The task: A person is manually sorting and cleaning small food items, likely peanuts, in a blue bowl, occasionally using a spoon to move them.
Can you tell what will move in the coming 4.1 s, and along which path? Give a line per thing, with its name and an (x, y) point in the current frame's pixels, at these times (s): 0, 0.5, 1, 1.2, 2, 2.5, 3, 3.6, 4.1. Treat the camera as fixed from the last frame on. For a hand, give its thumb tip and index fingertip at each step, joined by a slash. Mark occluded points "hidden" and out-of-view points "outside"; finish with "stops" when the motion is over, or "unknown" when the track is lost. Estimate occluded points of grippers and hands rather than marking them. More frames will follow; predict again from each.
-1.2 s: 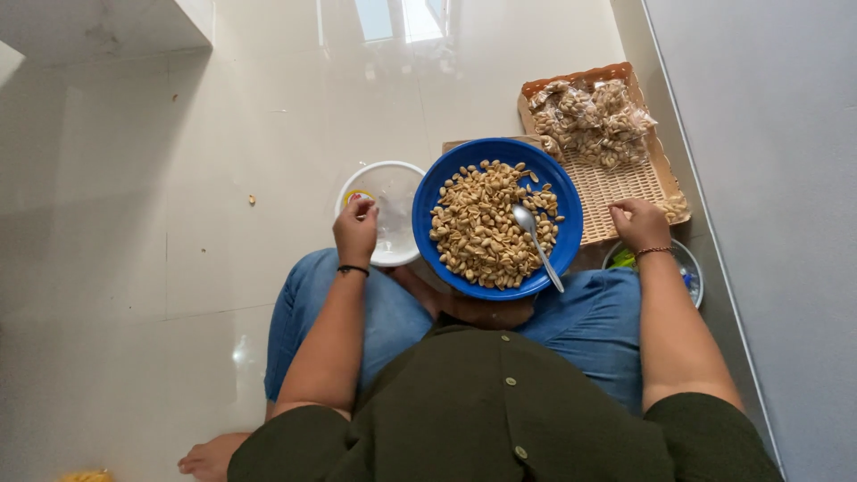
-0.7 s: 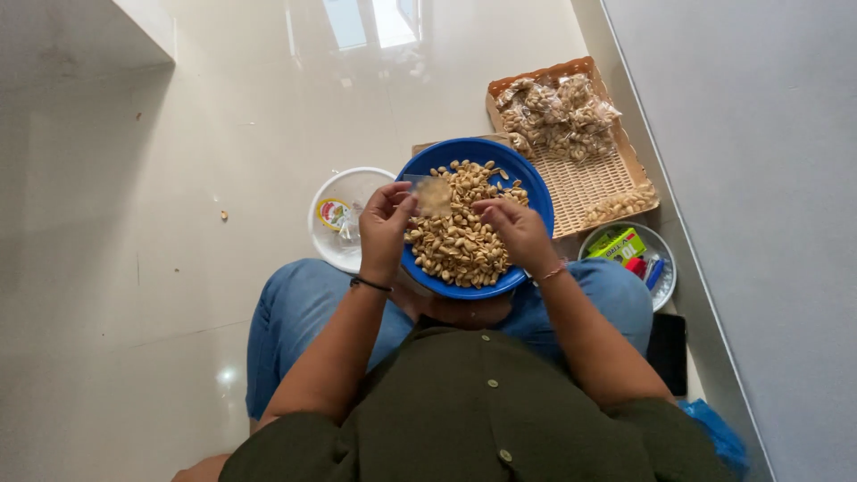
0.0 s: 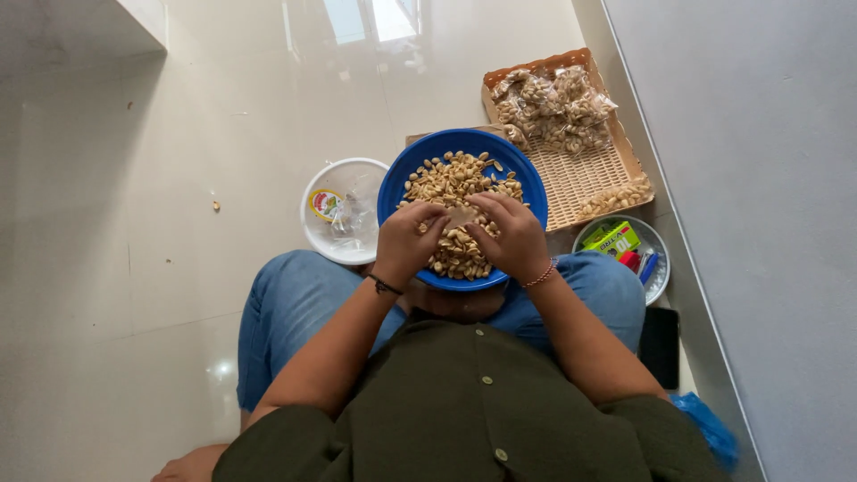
small clear plastic bag: (458, 217) (456, 216) (457, 234) (451, 240) (434, 238) (416, 226) (416, 228) (417, 228) (427, 217)
metal spoon: (484, 212) (484, 212) (484, 212) (484, 212) (484, 212) (485, 228) (503, 204) (497, 200) (511, 197)
left hand: (448, 218)/(449, 215) (445, 215)/(446, 212) (461, 240)/(460, 228) (461, 252)/(454, 221) (448, 245)/(438, 229) (437, 233)/(422, 218) (436, 235)/(424, 221) (439, 237)/(425, 221) (442, 224)/(429, 209)
right hand: (467, 224)/(467, 199) (479, 215)/(466, 216) (469, 229)/(462, 223) (463, 231)/(459, 231) (489, 244)/(489, 225) (521, 288)/(508, 241) (570, 218)/(557, 215) (534, 191)/(516, 193) (567, 182)/(545, 183)

